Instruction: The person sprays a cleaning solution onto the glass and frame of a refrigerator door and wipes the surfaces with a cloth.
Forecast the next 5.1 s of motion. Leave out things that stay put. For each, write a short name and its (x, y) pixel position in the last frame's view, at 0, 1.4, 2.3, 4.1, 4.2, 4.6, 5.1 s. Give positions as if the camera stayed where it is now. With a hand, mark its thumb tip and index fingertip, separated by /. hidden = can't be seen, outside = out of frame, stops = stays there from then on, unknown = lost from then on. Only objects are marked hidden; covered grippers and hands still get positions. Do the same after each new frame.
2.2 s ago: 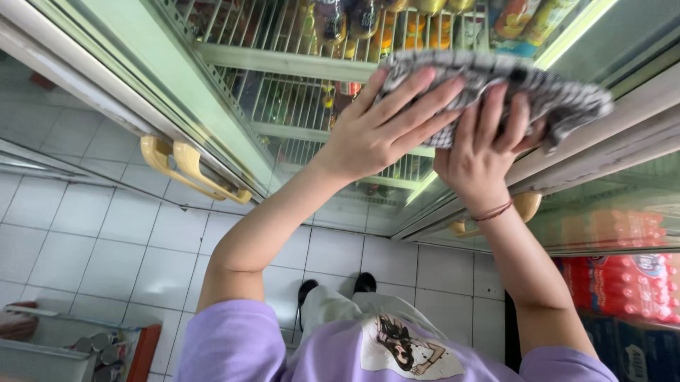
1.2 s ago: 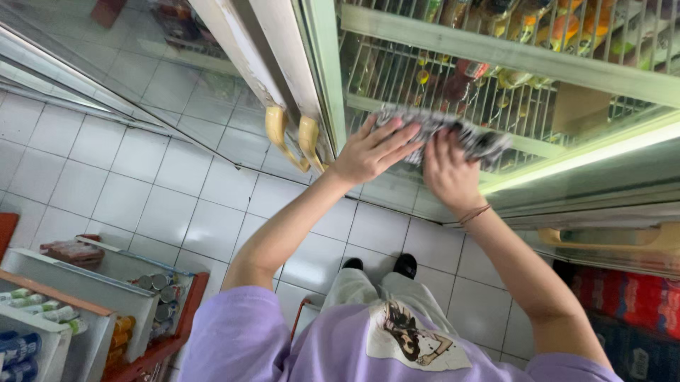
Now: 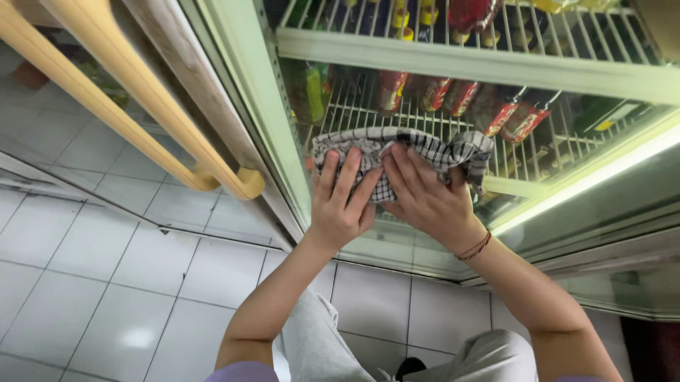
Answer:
black and white checkered cloth: (402, 161) outside (573, 219) hidden (336, 161) (330, 218) (318, 196)
left hand: (364, 190)/(378, 168) (614, 180)/(677, 154) (534, 237)/(570, 228) unknown
right hand: (384, 197)/(389, 157) (628, 173)/outside (543, 228)/(573, 206) unknown

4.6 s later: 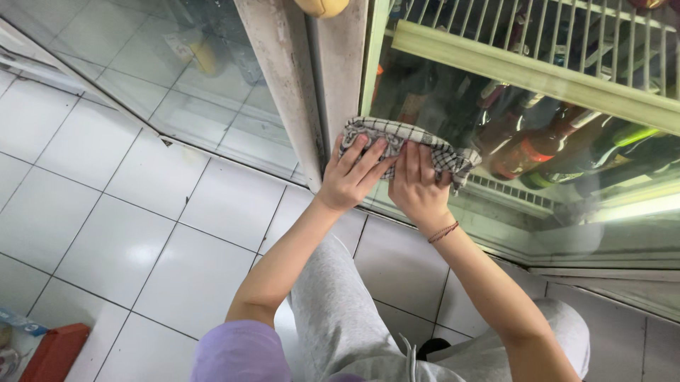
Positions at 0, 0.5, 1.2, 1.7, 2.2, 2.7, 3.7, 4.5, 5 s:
black and white checkered cloth: (406, 147) (408, 97) (435, 170) (543, 178) (542, 218) outside outside (522, 256) (573, 233)
left hand: (386, 162)/(396, 151) (367, 117)/(375, 104) (411, 185)/(426, 172) (500, 202)/(530, 192) (521, 225)/(549, 220) outside (651, 273)/outside (509, 258)/(520, 254) (549, 244)/(570, 240)
right hand: (403, 165)/(410, 142) (408, 127)/(404, 89) (438, 182)/(433, 161) (529, 201)/(534, 176) (539, 224)/(535, 220) outside (665, 273)/outside (507, 255)/(526, 249) (548, 239)/(567, 226)

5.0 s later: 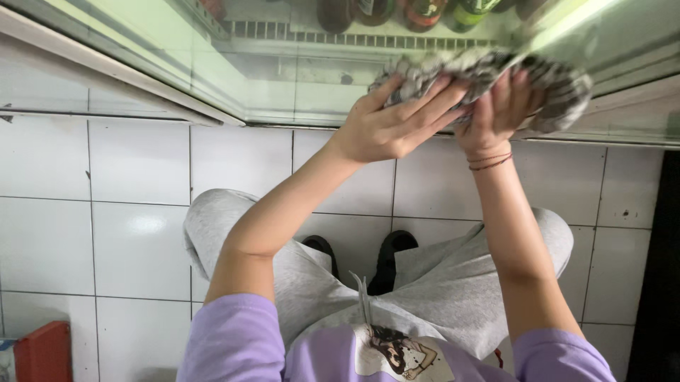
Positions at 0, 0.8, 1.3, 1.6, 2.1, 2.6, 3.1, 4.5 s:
black and white checkered cloth: (480, 85) (362, 109) (306, 71) (303, 123) (216, 49) (261, 120) (212, 172) hidden
left hand: (443, 111)/(462, 99) (345, 124)/(348, 119) (284, 89)/(282, 81) (286, 139)/(280, 122) (147, 62)/(118, 49) (249, 136)/(233, 118) (208, 192)/(195, 174) unknown
right hand: (464, 100)/(479, 76) (368, 119)/(362, 104) (324, 90)/(291, 76) (319, 124)/(290, 122) (210, 72)/(169, 68) (277, 122)/(244, 135) (239, 172)/(197, 144) unknown

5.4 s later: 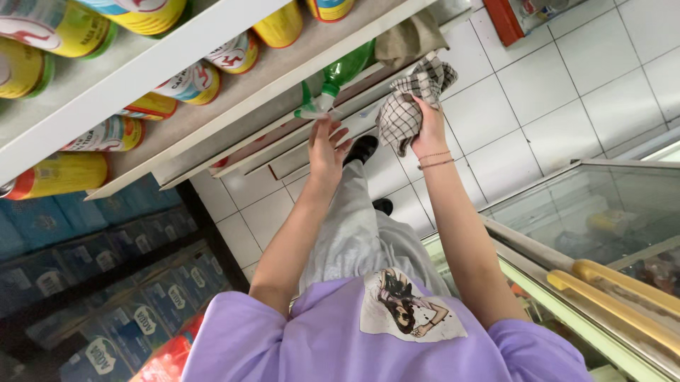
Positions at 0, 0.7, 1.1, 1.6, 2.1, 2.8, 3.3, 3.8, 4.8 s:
black and white checkered cloth: (412, 104) (407, 93) (448, 133) (505, 213) (513, 327) outside outside outside outside
green spray bottle: (342, 70) (346, 79) (380, 113) (530, 218) (661, 287) outside hidden hidden outside
olive green cloth: (409, 40) (404, 42) (429, 90) (501, 178) (565, 299) outside outside outside outside
left hand: (326, 120)/(328, 116) (343, 115)/(335, 111) (348, 144)/(344, 145) (508, 228)/(500, 190) (667, 290)/outside outside unknown
right hand: (417, 97)/(413, 87) (413, 79)/(407, 71) (466, 121)/(456, 107) (525, 199)/(519, 187) (541, 354)/(549, 334) outside outside outside outside

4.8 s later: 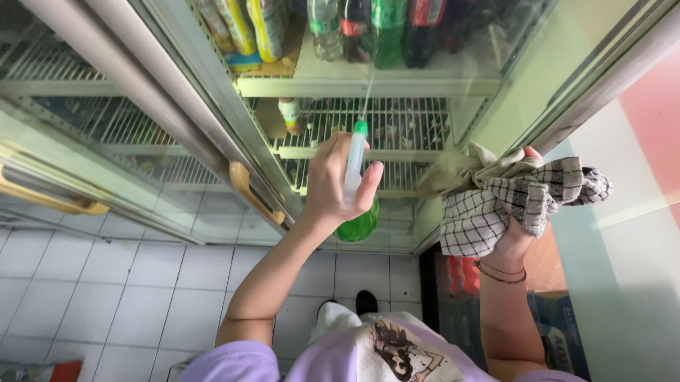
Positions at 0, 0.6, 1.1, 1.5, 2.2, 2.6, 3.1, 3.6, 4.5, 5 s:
black and white checkered cloth: (515, 204) (509, 244) (469, 280) (478, 269) (349, 254) (247, 350) outside outside outside outside
green spray bottle: (357, 207) (376, 287) (331, 307) (370, 324) (288, 313) outside outside outside outside outside
olive green cloth: (470, 170) (482, 213) (451, 253) (456, 248) (328, 248) (242, 354) outside outside outside outside
left hand: (380, 164)/(365, 150) (402, 263)/(390, 245) (350, 287)/(338, 273) (391, 305)/(378, 288) (284, 305)/(277, 310) outside outside outside outside outside
right hand: (509, 195)/(526, 156) (506, 238)/(536, 210) (472, 271)/(497, 248) (477, 261)/(494, 236) (349, 239)/(344, 213) (247, 330)/(234, 308) outside outside (270, 365)/(262, 371) outside

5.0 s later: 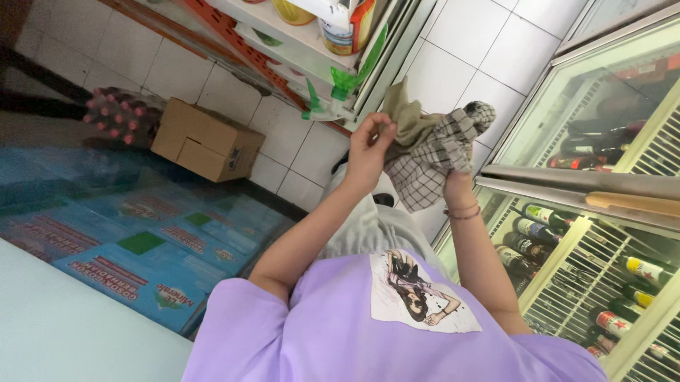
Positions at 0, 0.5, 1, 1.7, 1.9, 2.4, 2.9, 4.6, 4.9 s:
black and white checkered cloth: (438, 157) (455, 52) (419, 18) (416, 13) (415, 16) (415, 16) (415, 16) hidden hidden
olive green cloth: (407, 119) (388, 161) (402, 125) (398, 98) (398, 96) (482, 104) (619, 182) hidden hidden
left hand: (396, 126)/(393, 121) (378, 139)/(377, 125) (396, 119)/(391, 104) (388, 81)/(383, 68) (394, 83)/(386, 68) (454, 104)/(457, 82) (604, 171)/(648, 148) unknown
right hand: (458, 147)/(449, 128) (466, 70)/(464, 58) (405, 29)/(412, 21) (405, 50)/(405, 44) (426, 62)/(395, 78) (525, 137)/(523, 135) (646, 231)/(652, 215) unknown

